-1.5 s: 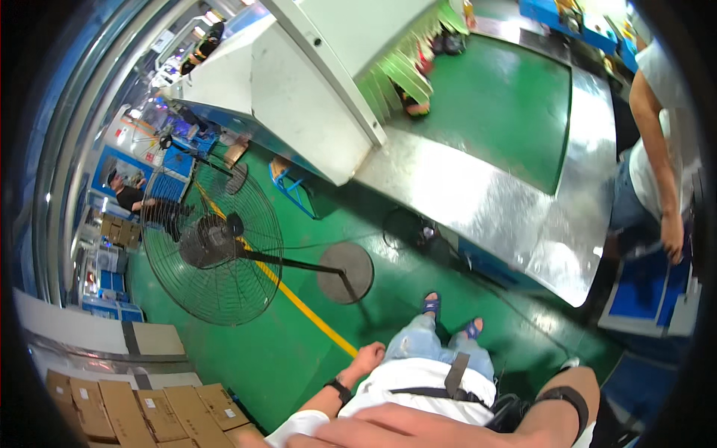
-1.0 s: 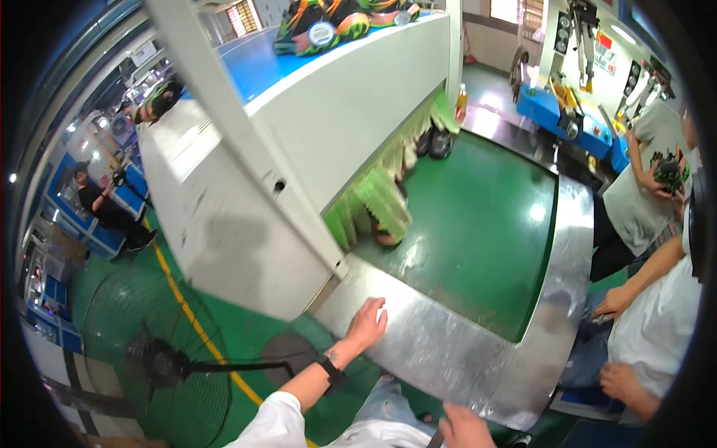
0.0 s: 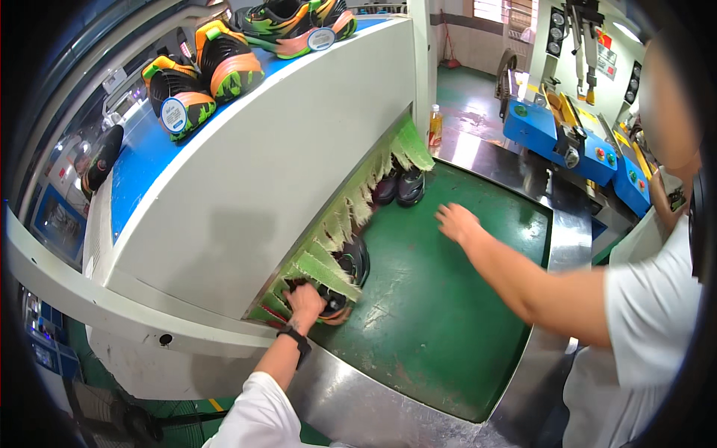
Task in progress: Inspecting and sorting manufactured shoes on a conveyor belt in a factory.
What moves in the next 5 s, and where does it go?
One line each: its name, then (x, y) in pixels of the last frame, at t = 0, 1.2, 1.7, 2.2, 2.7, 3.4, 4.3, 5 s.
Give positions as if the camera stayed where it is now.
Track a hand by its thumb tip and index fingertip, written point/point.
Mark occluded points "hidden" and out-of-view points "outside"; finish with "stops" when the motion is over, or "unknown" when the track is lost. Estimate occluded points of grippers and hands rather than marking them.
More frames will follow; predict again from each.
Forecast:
black and green sneaker: hidden (383, 437) (375, 441) outside outside outside outside outside
black and green sneaker: (345, 280) (423, 447) stops
left hand: (322, 302)/(310, 291) outside/(361, 436) outside outside outside outside outside outside
right hand: (437, 424)/(439, 416) outside/(401, 443) outside/(406, 424) outside outside outside outside outside

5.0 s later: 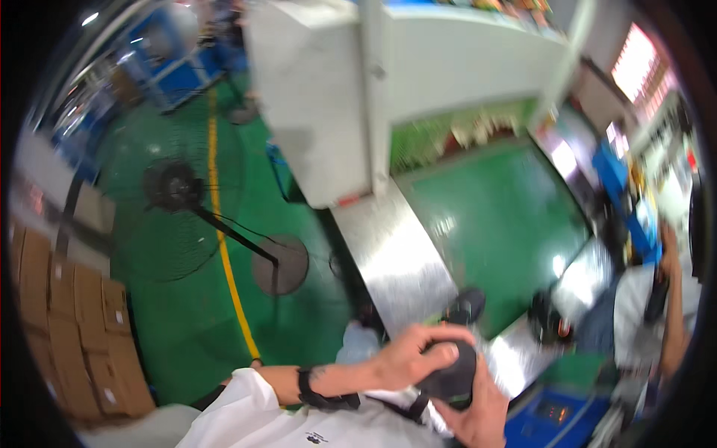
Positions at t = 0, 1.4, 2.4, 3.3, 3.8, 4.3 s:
black and green sneaker: (448, 372) (488, 310) (490, 284) (500, 304) (502, 308) (514, 300)
left hand: (457, 355)/(470, 344) (482, 286)/(487, 271) (462, 295)/(467, 260) (434, 352)/(484, 276) (431, 351)/(466, 283) (449, 330)/(470, 276)
right hand: (433, 401)/(479, 351) (507, 306)/(508, 297) (461, 369)/(483, 353) (417, 373)/(439, 343) (405, 371)/(414, 353) (440, 351)/(448, 331)

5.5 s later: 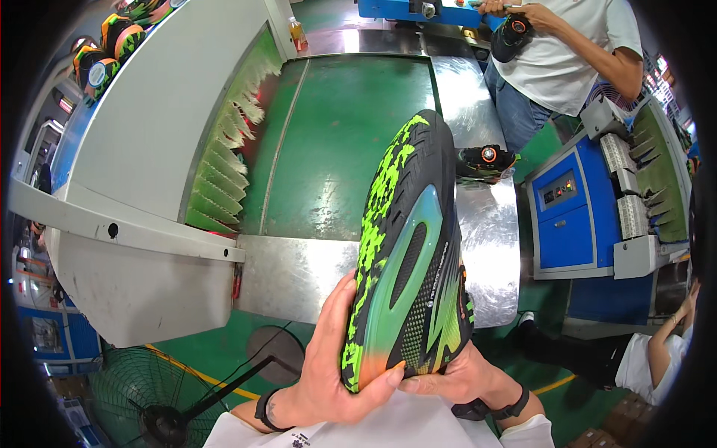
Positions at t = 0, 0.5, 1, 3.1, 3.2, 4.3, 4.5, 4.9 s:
black and green sneaker: (412, 258) (416, 262) (406, 276) (303, 293) (302, 292) (284, 293) (281, 309) (301, 389)
left hand: (396, 375)/(351, 289) (394, 328)/(363, 269) (395, 339)/(366, 269) (309, 286)/(374, 270) (309, 286)/(373, 268) (228, 292)/(285, 226) (223, 291)/(278, 231) (308, 313)/(330, 293)
right hand: (404, 387)/(388, 358) (404, 365)/(393, 337) (408, 377)/(397, 358) (376, 352)/(391, 285) (372, 358)/(388, 286) (382, 326)/(350, 295) (393, 330)/(350, 303) (407, 370)/(370, 336)

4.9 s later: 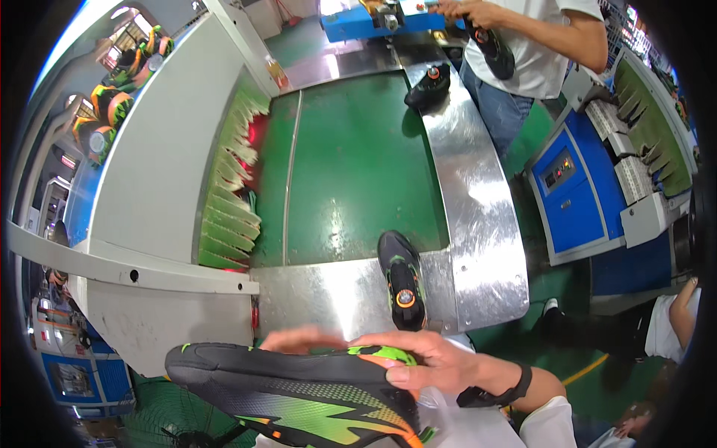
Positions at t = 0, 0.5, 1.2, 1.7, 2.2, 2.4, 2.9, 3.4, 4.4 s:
black and green sneaker: (303, 394) (325, 419) (332, 423) (332, 413) (324, 416) (325, 423) (338, 417) (340, 407) (335, 408)
left hand: (306, 329)/(327, 310) (301, 421)/(370, 370) (313, 430)/(382, 370) (303, 418)/(380, 363) (307, 425)/(378, 366) (307, 436)/(379, 371) (293, 431)/(364, 361) (290, 416)/(351, 341) (303, 409)/(347, 363)
right hand: (388, 370)/(358, 343) (383, 397)/(348, 371) (380, 403)/(345, 369) (388, 401)/(351, 365) (386, 414)/(355, 369) (382, 418)/(356, 368) (384, 422)/(345, 368) (374, 402)/(331, 352) (368, 404)/(344, 356)

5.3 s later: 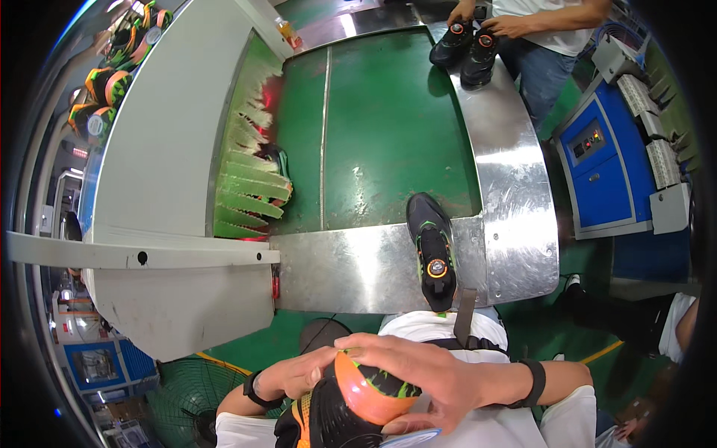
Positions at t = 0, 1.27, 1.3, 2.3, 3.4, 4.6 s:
black and green sneaker: (347, 405) (381, 394) (377, 389) (387, 387) (385, 273) (383, 263)
black and green sneaker: (432, 252) (432, 252) (432, 252) (432, 252) (435, 248) (430, 336)
left hand: (321, 374)/(365, 345) (362, 373)/(389, 329) (366, 364)/(389, 323) (338, 431)/(367, 354) (382, 291)/(407, 284) (416, 335)/(449, 269)
right hand: (389, 434)/(353, 354) (404, 439)/(369, 396) (398, 442)/(365, 399) (424, 381)/(404, 354) (440, 282)/(459, 242) (486, 257)/(427, 243)

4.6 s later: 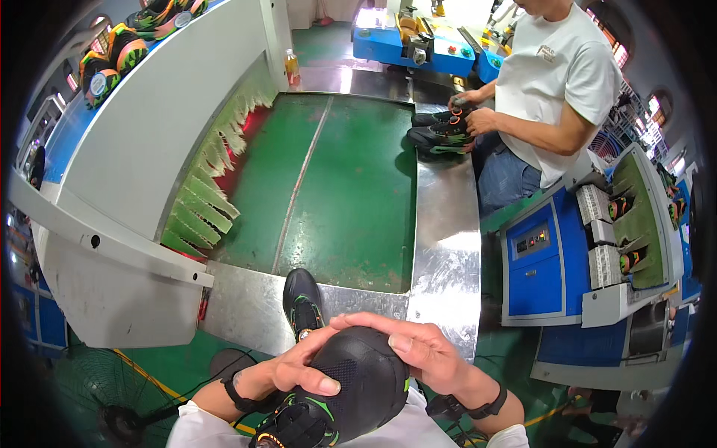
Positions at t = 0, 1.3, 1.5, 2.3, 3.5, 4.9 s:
black and green sneaker: (342, 390) (317, 356) (301, 345) (275, 390) (293, 389) (330, 428)
left hand: (330, 387)/(367, 339) (280, 293)/(320, 281) (229, 273)/(263, 251) (180, 313)/(202, 294) (200, 339)/(230, 310) (306, 439)/(328, 393)
right hand: (397, 339)/(352, 317) (373, 336)/(357, 305) (343, 389)/(331, 351) (339, 428)/(334, 378) (339, 412)/(333, 378) (345, 431)/(339, 400)

